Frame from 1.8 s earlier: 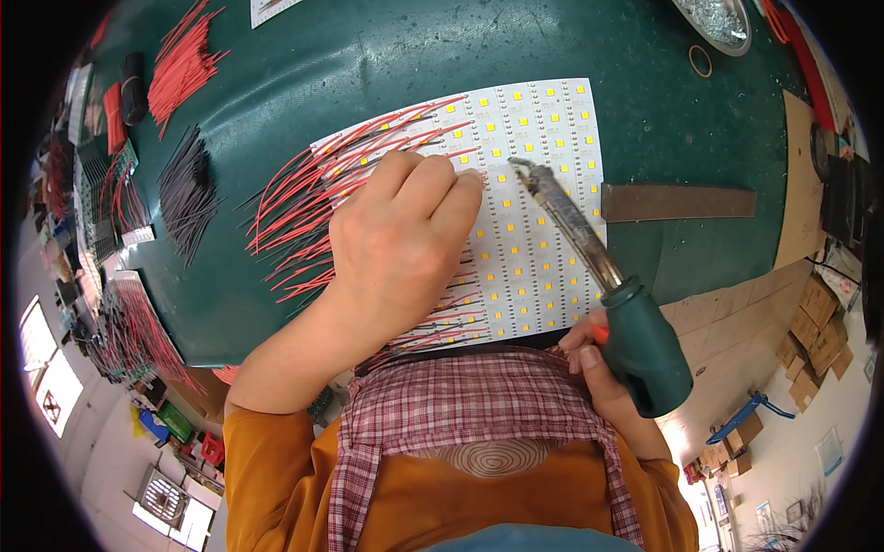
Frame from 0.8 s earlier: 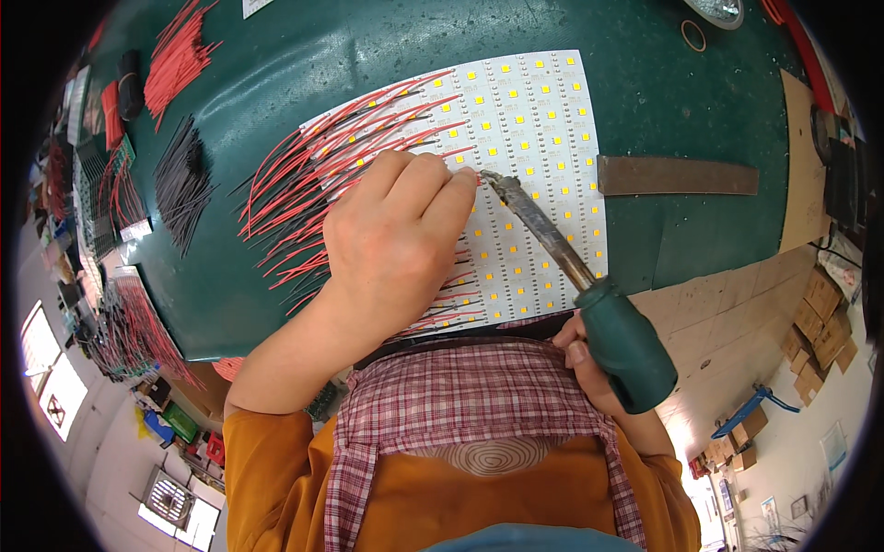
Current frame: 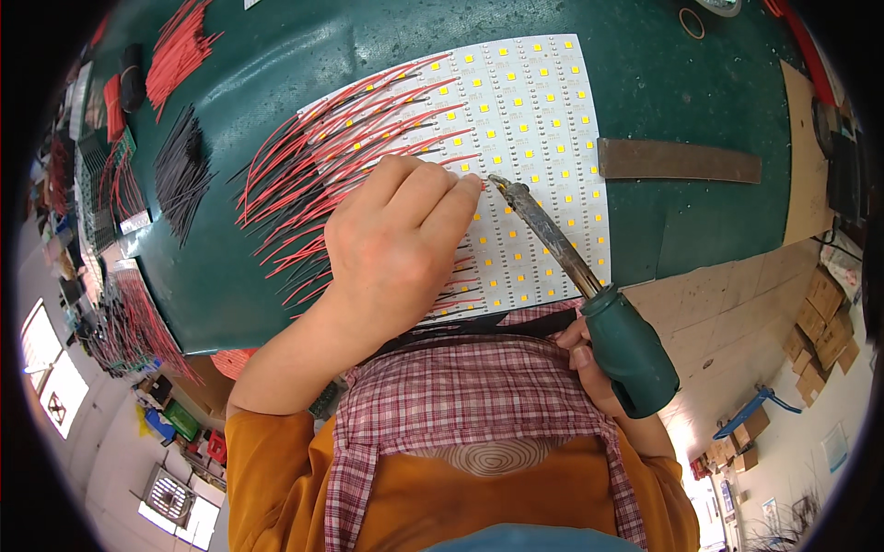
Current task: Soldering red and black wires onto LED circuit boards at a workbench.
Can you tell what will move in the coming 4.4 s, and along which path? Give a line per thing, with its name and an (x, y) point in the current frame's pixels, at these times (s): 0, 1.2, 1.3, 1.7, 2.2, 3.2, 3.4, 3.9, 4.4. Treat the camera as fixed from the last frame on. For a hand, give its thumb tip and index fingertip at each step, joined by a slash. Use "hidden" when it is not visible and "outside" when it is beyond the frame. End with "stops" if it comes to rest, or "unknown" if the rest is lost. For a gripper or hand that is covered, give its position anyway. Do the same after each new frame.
left hand: (450, 216)/(469, 183) (453, 204)/(469, 175) (453, 202)/(467, 175) (448, 199)/(463, 171) (451, 217)/(468, 187) (444, 222)/(469, 208) (443, 222)/(469, 205) (444, 219)/(467, 201) (450, 240)/(470, 216)
right hand: (564, 345)/(568, 335) (566, 335)/(566, 317) (571, 333)/(569, 320) (571, 330)/(573, 307) (562, 341)/(569, 320) (566, 348)/(574, 324) (566, 344)/(574, 322) (569, 345)/(569, 332) (569, 343)/(574, 326)

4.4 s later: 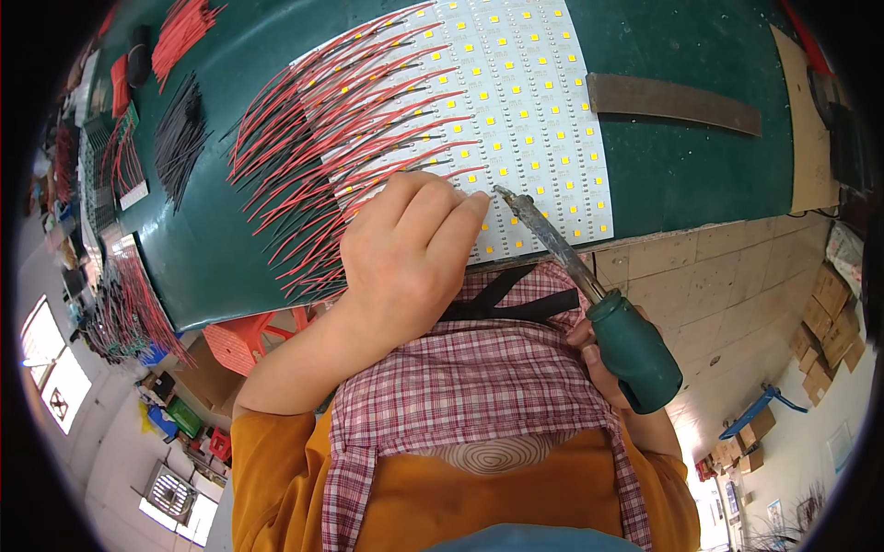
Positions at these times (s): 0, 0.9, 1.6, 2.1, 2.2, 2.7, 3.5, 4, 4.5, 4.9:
green soldering gun: (604, 304) (629, 298) (638, 274) (641, 287) (642, 288) (638, 280) (619, 311) (610, 322) (618, 322) (619, 333)
small bunch of red wires: hidden hidden hidden hidden outside (256, 14) (497, 233) (508, 224) (508, 220) (514, 244)
left hand: (456, 223)/(478, 196) (460, 217)/(480, 192) outside outside outside (213, 10)/outside (466, 245)/(487, 224) (476, 246)/(500, 223) (476, 241)/(500, 223) (479, 254)/(502, 237)
right hand: (578, 341)/(584, 323) (587, 340)/(589, 325) (599, 330)/(606, 294) (602, 333)/(605, 302) (594, 334)/(597, 306) (592, 331)/(597, 300) (578, 357)/(583, 329) (587, 356)/(592, 337) (583, 357)/(591, 343) (592, 362)/(600, 343)

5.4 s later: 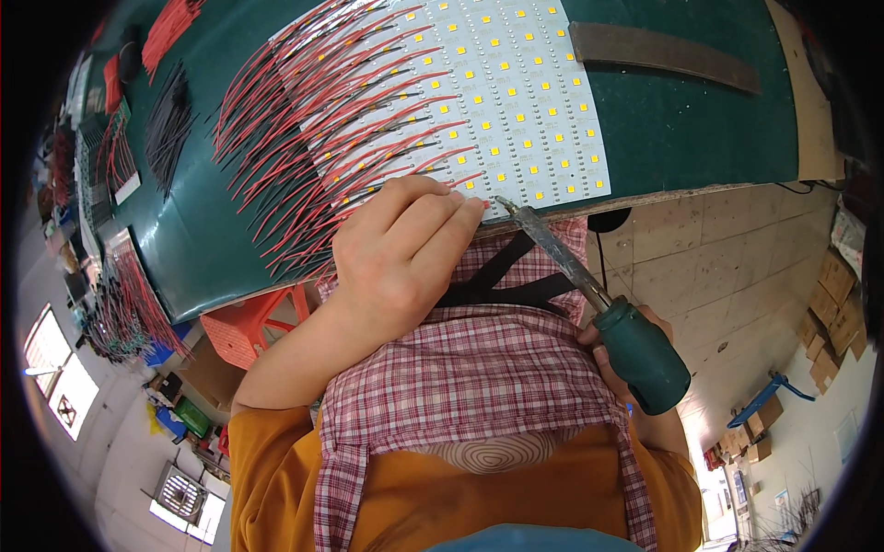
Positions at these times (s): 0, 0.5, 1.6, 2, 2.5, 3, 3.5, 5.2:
green soldering gun: (610, 310) (601, 309) (625, 92) (607, 125) (602, 157) (646, 140) (615, 185) (665, 145)
small bunch of red wires: (486, 204) hidden outside hidden hidden hidden hidden hidden
left hand: (449, 222)/(475, 202) (453, 225)/(481, 201) (413, 8)/outside (413, 16)/outside (415, 42)/(436, 19) (417, 43)/(434, 22) (415, 65)/(439, 34) (184, 80)/(188, 61)
right hand: (593, 339)/(602, 320) (588, 337)/(593, 318) (589, 174)/(584, 140) (573, 217)/(566, 182) (567, 258)/(568, 214) (584, 238)/(590, 211) (575, 272)/(570, 242) (626, 221)/(642, 175)

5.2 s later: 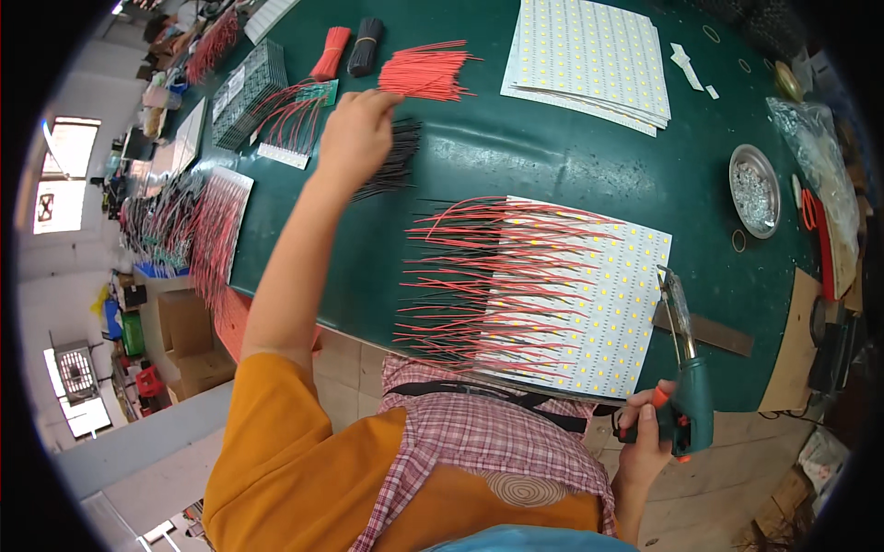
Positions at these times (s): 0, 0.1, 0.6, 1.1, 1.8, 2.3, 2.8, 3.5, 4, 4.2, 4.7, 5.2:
green soldering gun: (689, 364) (689, 361) (680, 363) (672, 364) (670, 364) (702, 358) (654, 380) (657, 387) (646, 392) (636, 395) (632, 393) (629, 389)
small bunch of black wires: hidden hidden hidden (382, 106) (314, 183) (471, 154) (526, 218) hidden hidden hidden hidden hidden
left hand: (404, 117)/(415, 103) (388, 125)/(398, 109) (387, 120)/(389, 114) (379, 114)/(376, 109) (346, 213)/(338, 216) (464, 187)/(476, 176) (580, 270)/(603, 251) (574, 280)/(597, 258) (576, 280)/(601, 264) (573, 284)/(596, 269) stops
right hand: (646, 403)/(668, 378) (645, 403)/(666, 378) (634, 404)/(653, 378) (625, 406)/(643, 378) (624, 402)/(643, 374) (655, 400)/(667, 367) (611, 425)/(617, 402) (607, 428)/(614, 412) (601, 433)/(611, 415) (588, 445)/(598, 419) (602, 430)/(607, 416) (590, 438)/(602, 413)

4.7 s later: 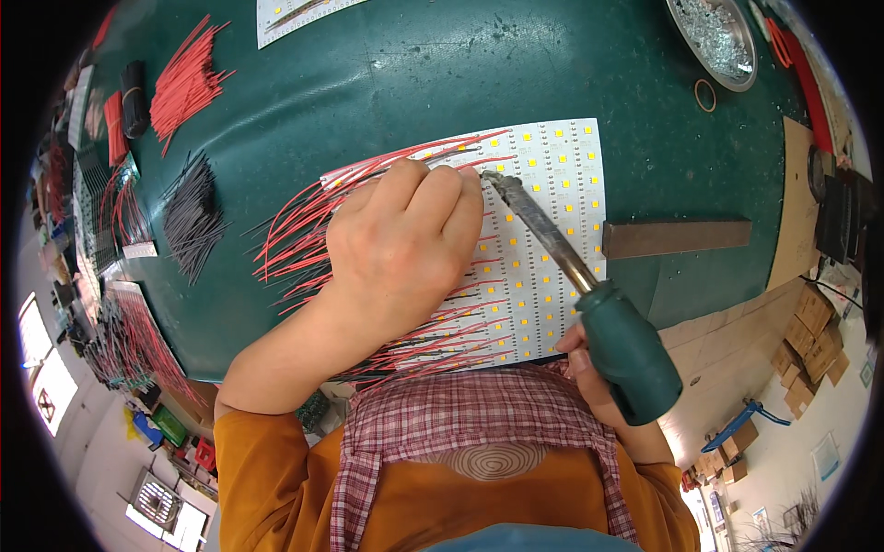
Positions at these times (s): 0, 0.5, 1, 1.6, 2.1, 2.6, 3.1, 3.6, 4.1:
green soldering gun: (594, 295) (589, 290) (618, 276) (598, 294) (589, 293) (613, 282) (623, 278) (602, 310) (585, 309)
left hand: (452, 212)/(466, 182) (454, 210)/(467, 178) (451, 196)/(457, 174) (449, 202)/(471, 182) (454, 202)/(476, 182) (454, 198)/(476, 178) (421, 204)/(436, 180) (448, 229)/(472, 213) (454, 217)/(478, 198)

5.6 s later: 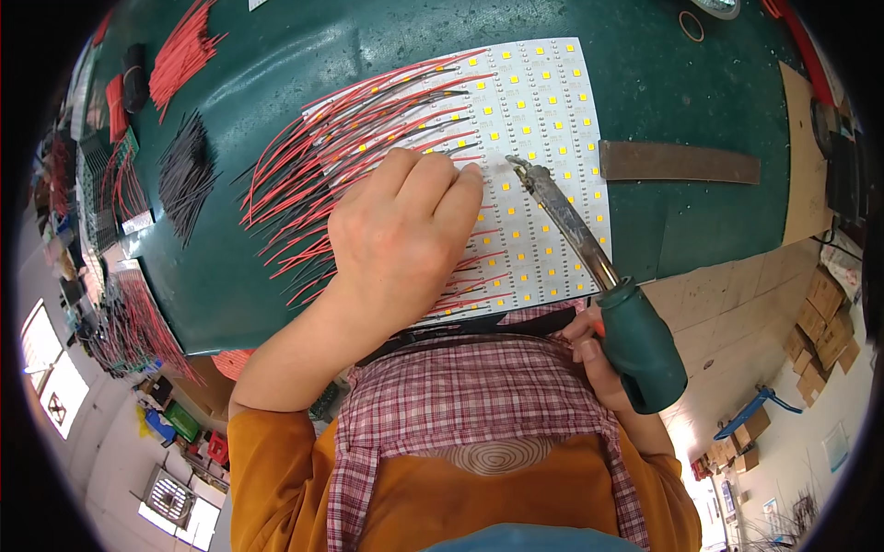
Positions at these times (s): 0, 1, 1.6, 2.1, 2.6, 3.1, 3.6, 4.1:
green soldering gun: (616, 293) (590, 299) (603, 299) (592, 300) (599, 298) (592, 306) (583, 308) (612, 296)
left hand: (454, 207)/(467, 175) (454, 217)/(471, 187) (446, 210)/(465, 185) (449, 225)/(467, 199) (452, 221)/(468, 196) (445, 231)/(467, 215) (448, 229)/(469, 212) (455, 247)/(470, 223)

